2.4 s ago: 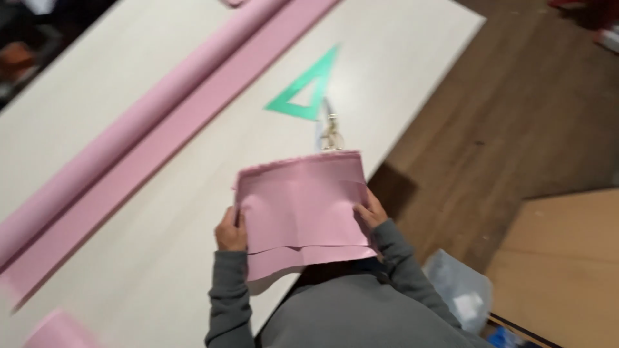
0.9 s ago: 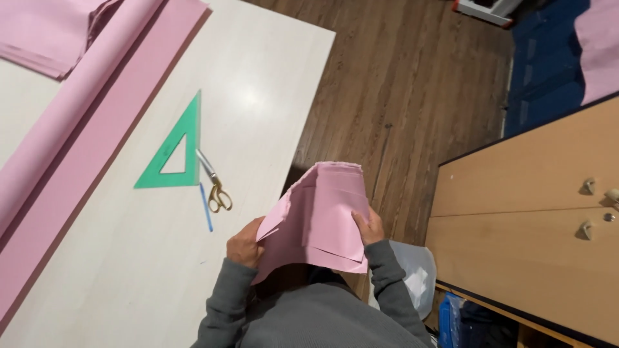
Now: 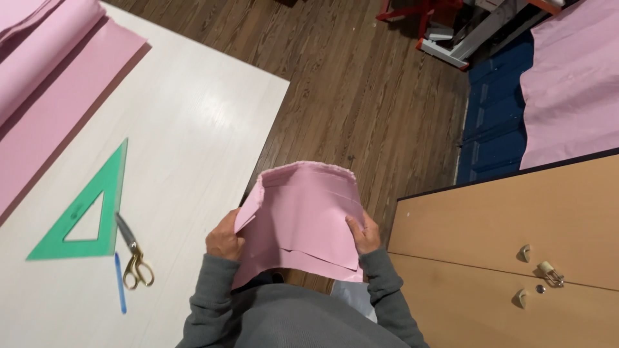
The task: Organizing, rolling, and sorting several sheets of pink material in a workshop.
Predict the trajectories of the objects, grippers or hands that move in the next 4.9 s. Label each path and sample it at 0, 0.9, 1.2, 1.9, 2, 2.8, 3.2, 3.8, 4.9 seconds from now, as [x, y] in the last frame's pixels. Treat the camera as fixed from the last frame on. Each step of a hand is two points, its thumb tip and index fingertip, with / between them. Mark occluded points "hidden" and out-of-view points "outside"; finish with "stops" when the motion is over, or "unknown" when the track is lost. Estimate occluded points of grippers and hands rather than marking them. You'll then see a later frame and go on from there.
stack of small pink sheets: [302, 220] [274, 149] [277, 132] [276, 132] [271, 124] [256, 102] [250, 99] [233, 99] [233, 99]
green set square: [89, 217] [89, 217] [89, 217] [89, 217] [89, 217] [89, 217] [89, 217] [89, 217] [94, 276]
gold-handled scissors: [134, 253] [134, 253] [134, 253] [134, 253] [134, 253] [134, 253] [134, 253] [134, 253] outside
blue pen: [120, 282] [120, 282] [120, 282] [120, 282] [120, 282] [120, 282] [120, 282] [131, 254] outside
left hand: [233, 230]/[242, 207] [219, 164]/[216, 163] [237, 156]/[219, 157] [261, 190]/[237, 189] [256, 178]/[229, 178] [242, 165]/[230, 166] [178, 247]/[165, 249] [157, 247]/[147, 255] outside
right hand: [348, 218]/[350, 203] [317, 117]/[309, 105] [303, 105]/[299, 89] [290, 90]/[281, 81] [292, 88]/[284, 78] [305, 89]/[304, 70] [301, 85]/[301, 79] [236, 134]/[237, 129] [141, 260]/[114, 272]

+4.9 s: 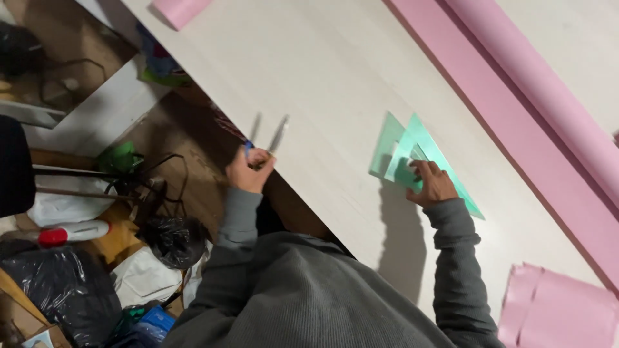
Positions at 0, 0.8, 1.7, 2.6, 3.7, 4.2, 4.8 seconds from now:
green set square: [424, 164] outside outside outside outside outside hidden
gold-handled scissors: [271, 147] [89, 14] outside outside outside outside hidden
blue pen: [249, 147] [61, 26] [77, 2] outside hidden hidden hidden
left hand: [273, 159]/[261, 154] [97, 24]/[86, 26] [108, 2]/[97, 1] outside outside [296, 157]/[310, 151] outside
right hand: [409, 193]/[412, 168] outside outside [157, 37]/[147, 24] [209, 73]/[208, 58] [252, 162]/[260, 154] outside

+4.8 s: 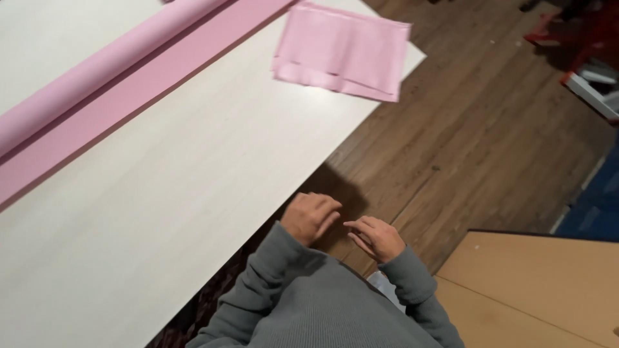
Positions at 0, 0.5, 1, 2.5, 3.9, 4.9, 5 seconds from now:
stack of small pink sheets: [341, 51] [341, 51] [345, 51] outside stops
left hand: [335, 218]/[336, 208] [288, 112]/[275, 98] [288, 80]/[258, 58] [350, 44]/[323, 35] outside outside outside
right hand: [349, 235]/[346, 225] [383, 166]/[386, 152] [382, 108]/[390, 107] [436, 57]/[421, 48] outside outside outside

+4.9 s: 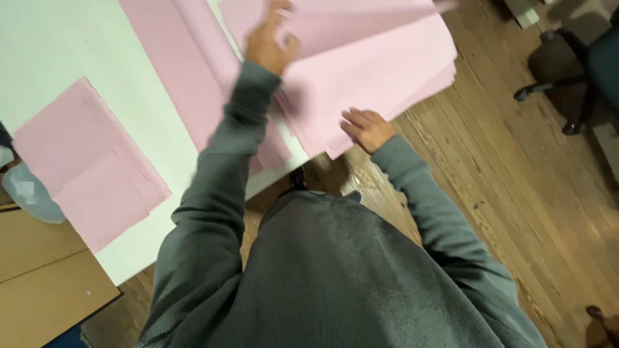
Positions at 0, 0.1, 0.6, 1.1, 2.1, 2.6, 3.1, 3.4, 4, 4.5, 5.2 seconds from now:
stack of large pink sheets: [353, 63] [357, 65] [384, 78] [373, 82] [369, 86] [376, 82] [373, 89] [374, 89] [377, 88] [379, 84] [382, 84]
left hand: [293, 37]/[293, 13] [327, 74]/[339, 53] [344, 121]/[354, 105] [320, 83]/[339, 66] [338, 95]/[351, 87] [315, 57]/[305, 38] [329, 94]/[341, 97] [331, 78]/[338, 77] [335, 75]/[345, 75] [339, 75]/[341, 69] [339, 54]/[347, 55]
right hand: [353, 133]/[344, 120] [363, 139]/[357, 130] [398, 113]/[409, 113] [356, 168]/[351, 136] [368, 154]/[371, 151] [342, 158]/[341, 137] [349, 140]/[350, 141] [370, 116]/[374, 113] [371, 152]/[363, 139] [369, 119]/[379, 120] [370, 129]/[366, 120]

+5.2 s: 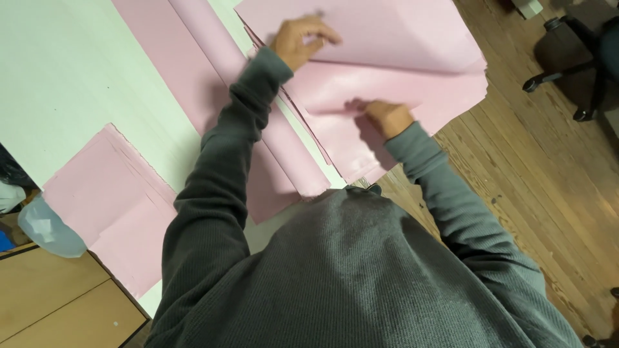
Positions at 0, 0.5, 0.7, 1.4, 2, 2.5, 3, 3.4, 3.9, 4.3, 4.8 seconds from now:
left hand: [323, 38]/[332, 39] [334, 47]/[332, 27] [337, 50]/[333, 27] [324, 55]/[330, 38] [340, 93]/[347, 89] [338, 98]/[338, 94] [341, 109]/[347, 103] [341, 104]/[339, 102] [341, 116]/[345, 100] [322, 28]/[311, 3] [344, 131]/[350, 110]
right hand: [362, 114]/[357, 105] [339, 147]/[342, 128] [346, 170]/[339, 150] [350, 137]/[353, 127] [363, 147]/[364, 142] [370, 136]/[382, 126] [374, 131]/[386, 129] [371, 133]/[381, 129] [380, 102]/[387, 105] [346, 178]/[338, 150] [371, 145]/[379, 139]

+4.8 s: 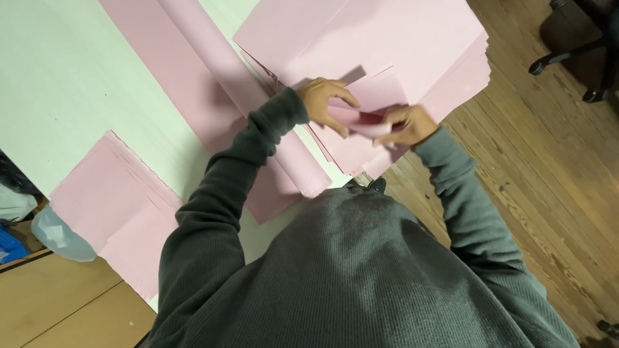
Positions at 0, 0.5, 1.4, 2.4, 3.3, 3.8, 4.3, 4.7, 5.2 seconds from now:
stack of large pink sheets: [368, 64] [367, 66] [372, 70] [376, 69] [374, 73] [381, 71] [377, 65] stops
left hand: [347, 126]/[353, 105] [342, 63]/[344, 41] [338, 54]/[325, 22] [345, 48]/[348, 38] [354, 63]/[355, 68] [361, 86]/[367, 78] [359, 79]/[360, 64] [354, 87]/[357, 62] [357, 69]/[365, 34]
right hand: [374, 140]/[382, 134] [351, 171]/[345, 148] [366, 160]/[368, 134] [385, 163]/[380, 148] [373, 146]/[369, 136] [379, 121]/[388, 106] [375, 129]/[379, 129] [388, 81]/[396, 83] [373, 150]/[373, 143]

